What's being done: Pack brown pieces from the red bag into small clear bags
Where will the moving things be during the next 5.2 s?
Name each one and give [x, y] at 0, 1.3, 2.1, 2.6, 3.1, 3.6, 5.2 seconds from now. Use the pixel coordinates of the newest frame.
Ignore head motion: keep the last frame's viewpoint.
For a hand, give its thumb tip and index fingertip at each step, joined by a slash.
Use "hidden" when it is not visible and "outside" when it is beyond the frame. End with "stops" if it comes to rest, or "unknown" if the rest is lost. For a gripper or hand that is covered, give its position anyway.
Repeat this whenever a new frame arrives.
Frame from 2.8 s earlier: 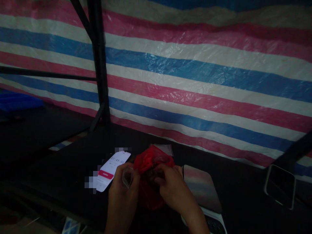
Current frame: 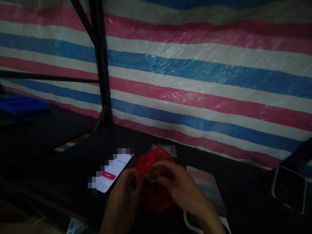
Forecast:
small clear bag: [133, 184] [131, 183] [127, 175] [133, 180] [132, 180] [129, 180] [148, 185]
small clear scoop cup: [154, 174] [152, 175] [155, 171] [142, 171] [143, 170] [154, 166] hidden
left hand: [143, 176]/[140, 173] [138, 178]/[134, 176] [142, 171]/[133, 163] [144, 174]/[138, 168] [143, 173]/[135, 164] [140, 174]/[132, 163] [147, 187]/[136, 173]
right hand: [157, 179]/[147, 170] [158, 178]/[148, 171] [154, 174]/[147, 168] [151, 173]/[141, 167] [149, 175]/[134, 168] [158, 170]/[151, 163] [158, 172]/[151, 175]

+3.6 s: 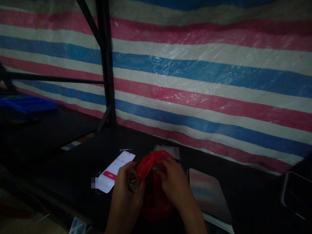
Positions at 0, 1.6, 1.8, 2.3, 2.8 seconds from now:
small clear bag: [133, 181] [152, 187] [169, 188] [160, 189] [158, 192]
left hand: [143, 175]/[135, 164] [151, 189]/[139, 174] [161, 186]/[155, 172] [153, 187]/[155, 180] [154, 194]/[155, 182]
right hand: [161, 172]/[154, 164] [162, 174]/[155, 177] [171, 167]/[168, 167] [159, 167]/[157, 166] [159, 166]/[157, 165]

